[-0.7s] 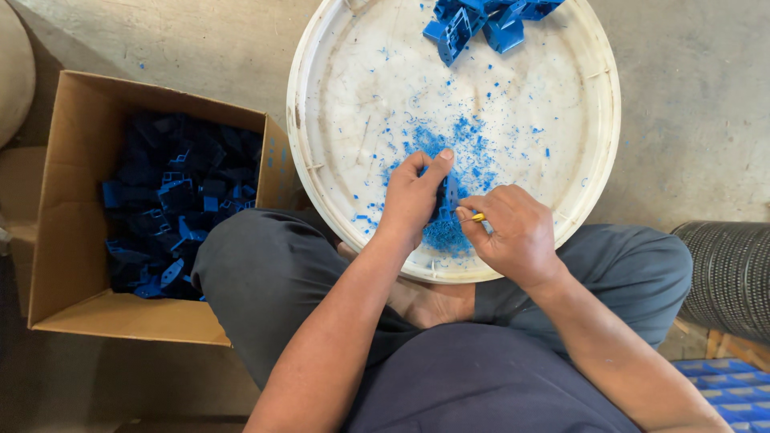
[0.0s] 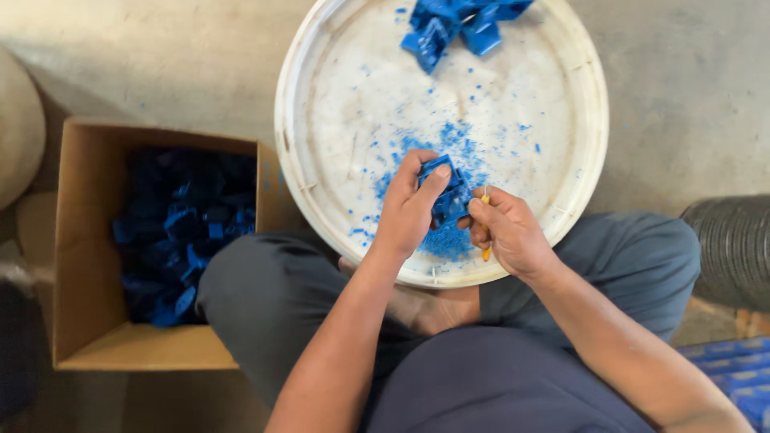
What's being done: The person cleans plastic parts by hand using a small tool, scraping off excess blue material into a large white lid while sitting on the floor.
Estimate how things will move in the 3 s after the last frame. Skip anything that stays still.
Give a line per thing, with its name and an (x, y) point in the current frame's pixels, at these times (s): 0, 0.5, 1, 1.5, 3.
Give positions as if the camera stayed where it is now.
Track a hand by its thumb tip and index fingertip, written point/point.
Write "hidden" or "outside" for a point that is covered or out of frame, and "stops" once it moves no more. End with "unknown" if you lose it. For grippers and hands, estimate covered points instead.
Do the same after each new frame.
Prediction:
blue plastic part: (443, 188) (436, 203) (441, 208) (437, 200) (441, 222)
small yellow-handled scraping tool: (485, 225) (477, 215) (473, 224) (475, 216) (463, 216)
left hand: (443, 170)/(442, 169) (416, 162)/(427, 177) (424, 163)/(428, 179) (420, 170)/(426, 166) (439, 177)/(431, 187)
right hand: (474, 205)/(464, 205) (447, 238)/(474, 219) (446, 237)/(474, 230) (443, 234)/(462, 222) (431, 260)/(462, 223)

